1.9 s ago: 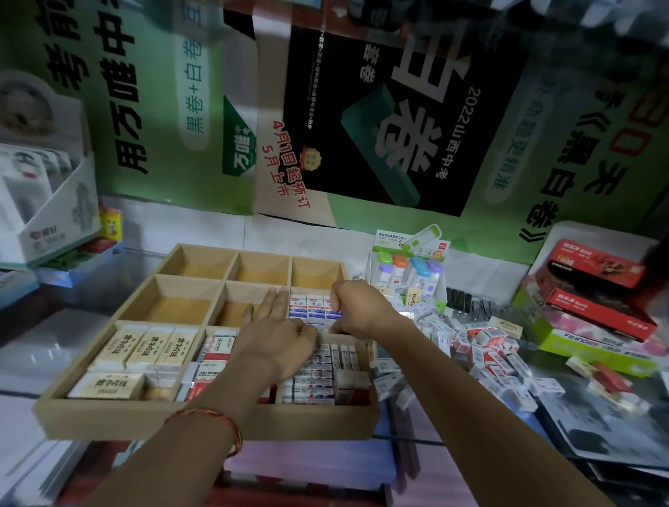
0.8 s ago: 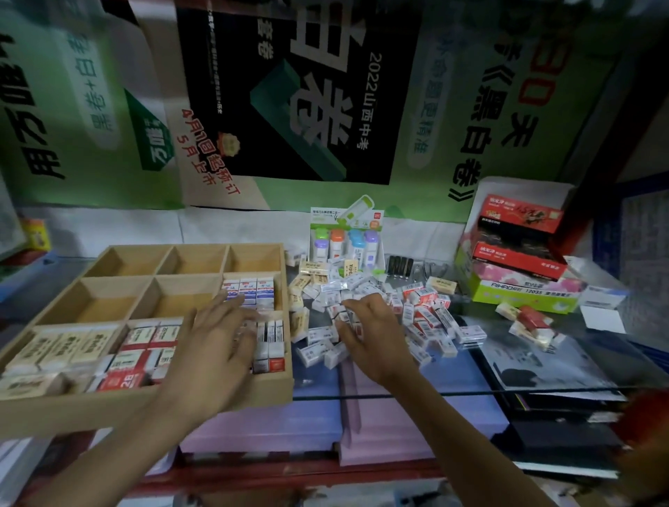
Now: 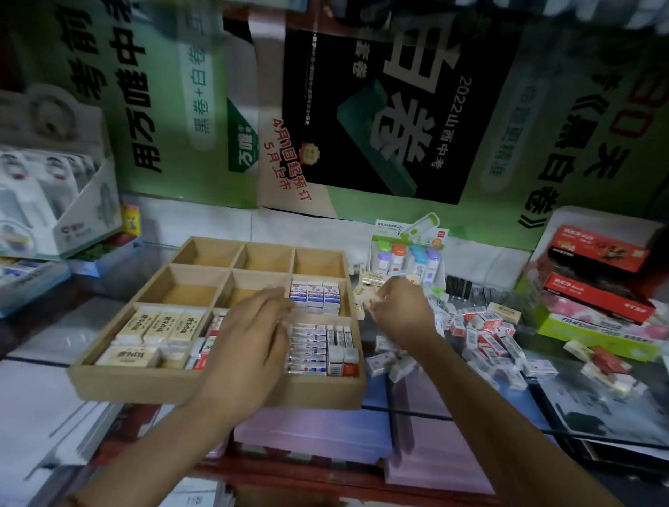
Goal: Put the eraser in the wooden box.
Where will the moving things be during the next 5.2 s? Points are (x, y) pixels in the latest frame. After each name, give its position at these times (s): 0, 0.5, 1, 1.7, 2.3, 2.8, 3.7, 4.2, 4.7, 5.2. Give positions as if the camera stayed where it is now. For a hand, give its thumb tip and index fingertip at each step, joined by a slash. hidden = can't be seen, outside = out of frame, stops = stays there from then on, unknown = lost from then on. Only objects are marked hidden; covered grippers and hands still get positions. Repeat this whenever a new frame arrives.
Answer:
small cream eraser: (365, 296) (338, 302) (308, 308) (308, 308) (308, 308) (308, 308) hidden hidden hidden hidden
small cream eraser: hidden hidden hidden hidden hidden (365, 325) (309, 301) (319, 301) (313, 303) (308, 310)
left hand: (285, 320)/(294, 309) (268, 297)/(284, 284) (293, 297)/(301, 290) (292, 295)/(297, 286) (290, 294)/(297, 291) (292, 294)/(301, 291) (293, 296)/(294, 290) (293, 299)/(298, 293) (296, 302)/(301, 297) (289, 297)/(297, 288)
right hand: (380, 302)/(382, 293) (321, 300)/(314, 307) (389, 279)/(375, 281) (364, 305)/(361, 305) (356, 325)/(357, 324) (371, 345)/(375, 331) (310, 294)/(309, 288) (333, 295)/(327, 289) (317, 304)/(315, 296) (331, 301)/(323, 299)

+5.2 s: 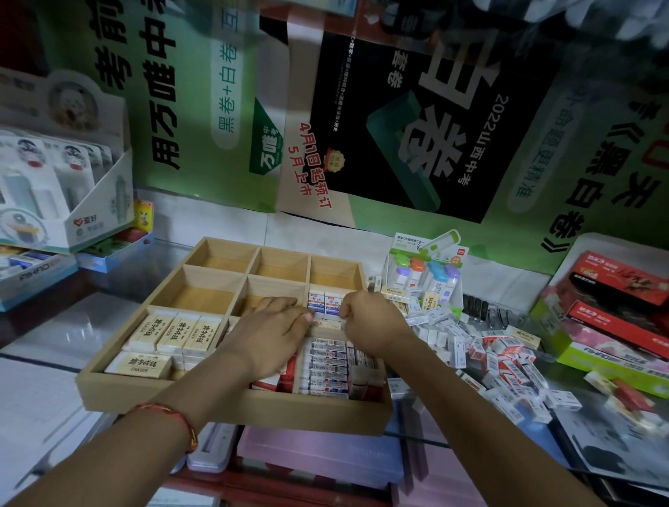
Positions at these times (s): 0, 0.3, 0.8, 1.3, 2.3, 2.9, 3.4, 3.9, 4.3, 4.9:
cream eraser with black lettering: hidden hidden hidden hidden (326, 315) (372, 286) (326, 294) (279, 282) (255, 296) (258, 300)
left hand: (310, 309)/(316, 300) (313, 314)/(322, 304) (318, 316)/(323, 310) (319, 317)/(323, 307) (306, 311)/(318, 285) (316, 317)/(324, 309) (298, 297)/(308, 275) (170, 295)/(199, 282) (192, 315)/(215, 294) (220, 281)/(229, 281)
right hand: (351, 316)/(341, 312) (352, 318)/(339, 311) (383, 306)/(378, 284) (392, 319)/(386, 303) (341, 309)/(332, 302) (387, 296)/(377, 285) (342, 299)/(338, 296) (303, 282)/(293, 276) (277, 289)/(276, 288) (393, 276)/(385, 268)

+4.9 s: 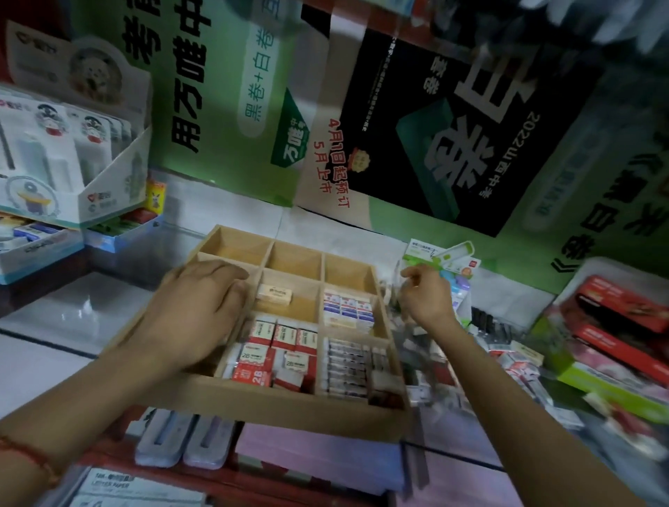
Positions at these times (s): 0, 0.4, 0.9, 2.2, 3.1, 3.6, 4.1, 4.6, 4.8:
cream eraser with black lettering: hidden hidden (305, 266) (278, 293) stops
cream eraser with black lettering: hidden hidden hidden hidden (377, 253) (275, 281) stops
left hand: (247, 274)/(252, 274) (264, 288)/(264, 283) (263, 287)/(263, 286) (270, 288)/(266, 283) (269, 287)/(267, 282) (269, 287)/(269, 284) (269, 286)/(268, 281) (269, 288)/(269, 284) (273, 290)/(270, 288)
right hand: (411, 283)/(402, 274) (396, 297)/(415, 296) (314, 264)/(312, 261) (425, 300)/(426, 288) (386, 265)/(382, 263) (290, 279)/(282, 284) (290, 289)/(289, 278) (345, 280)/(329, 264) (446, 304)/(437, 290)

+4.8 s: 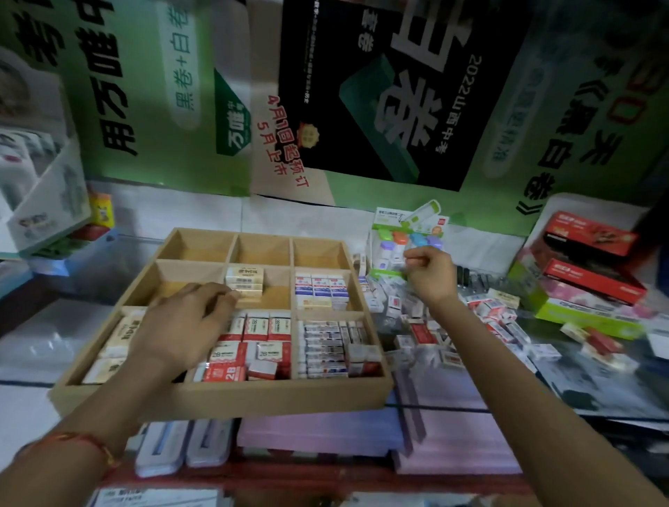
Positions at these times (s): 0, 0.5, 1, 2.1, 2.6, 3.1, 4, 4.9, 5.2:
cream eraser with black lettering: (411, 269) (412, 263) (267, 256) (246, 272) stops
cream eraser with black lettering: (504, 299) (504, 299) (504, 299) (504, 299) (504, 299) (502, 296) (481, 244) (238, 287) (237, 288)
left hand: (235, 284)/(235, 282) (233, 284)/(235, 282) (233, 282)/(237, 284) (213, 287)/(206, 259) (227, 281)/(226, 271) (331, 305)/(337, 298) (325, 262)/(325, 266) (216, 304)/(221, 286) (222, 288)/(227, 285)
right hand: (417, 266)/(407, 253) (416, 257)/(413, 250) (285, 250)/(272, 243) (259, 296)/(264, 280) (325, 279)/(305, 278) (517, 311)/(504, 287) (475, 247)/(474, 233) (250, 300)/(253, 279) (283, 274)/(286, 263)

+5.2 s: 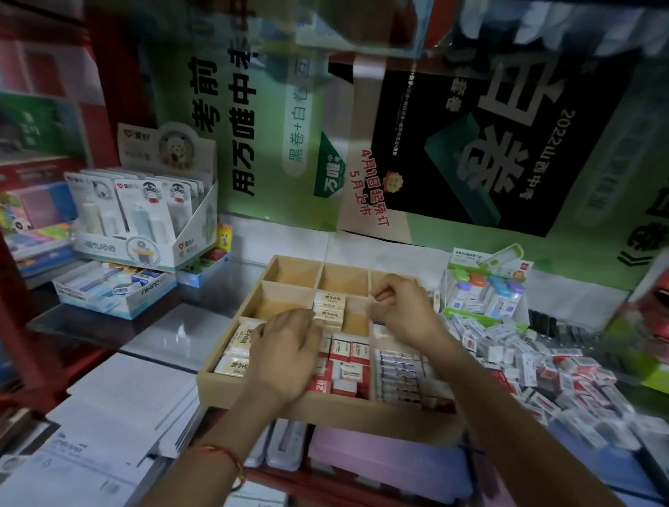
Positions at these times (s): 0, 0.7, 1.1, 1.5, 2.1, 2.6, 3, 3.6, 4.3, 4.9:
cream eraser with white end: outside outside outside outside (662, 429) (664, 427) (651, 389) (322, 299) (296, 295) (340, 293)
cream eraser with black lettering: hidden hidden hidden hidden hidden hidden hidden (427, 326) (331, 302) (330, 301)
left hand: (319, 312)/(319, 309) (533, 420)/(553, 409) (543, 413)/(571, 408) (563, 424)/(622, 440) (537, 435)/(597, 447) (545, 433)/(604, 448) (607, 410)/(577, 376) (337, 303)/(338, 295) (294, 297)/(285, 275) (320, 305)/(315, 284)
right hand: (365, 305)/(369, 296) outside outside outside outside outside outside/(634, 388) (420, 332)/(423, 323) (330, 311)/(335, 297) (338, 302)/(332, 283)

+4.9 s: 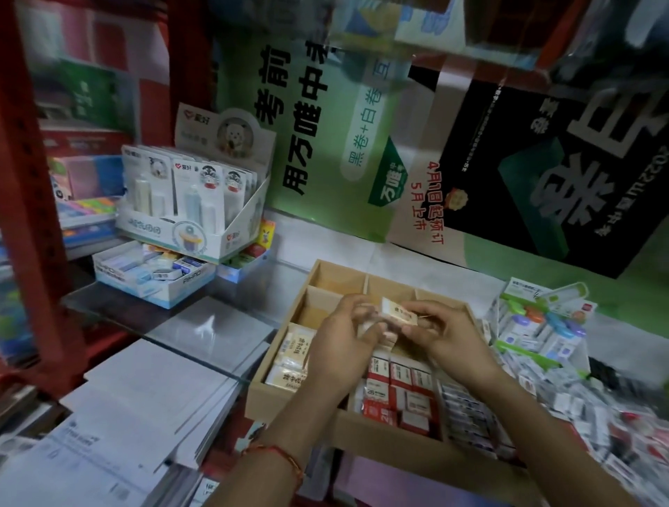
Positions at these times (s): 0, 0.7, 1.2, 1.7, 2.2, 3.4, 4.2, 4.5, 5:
cream eraser with white end: (398, 312) (415, 329) (401, 339) stops
blue, white and red eraser: hidden hidden hidden hidden hidden outside (481, 329) (476, 341) (499, 338)
left hand: (381, 323)/(378, 299) (343, 327)/(354, 296) (346, 325)/(354, 299) (373, 319)/(376, 312) (517, 368)/(524, 362) (612, 483)/(560, 429) (412, 385)/(377, 350) (394, 382)/(365, 369) (404, 382)/(370, 357)
right hand: (401, 322)/(395, 300) (422, 321)/(431, 312) (409, 343)/(406, 345) (595, 351)/(577, 337) outside outside (491, 339)/(497, 331) (485, 346)/(480, 347) (508, 348)/(501, 338)

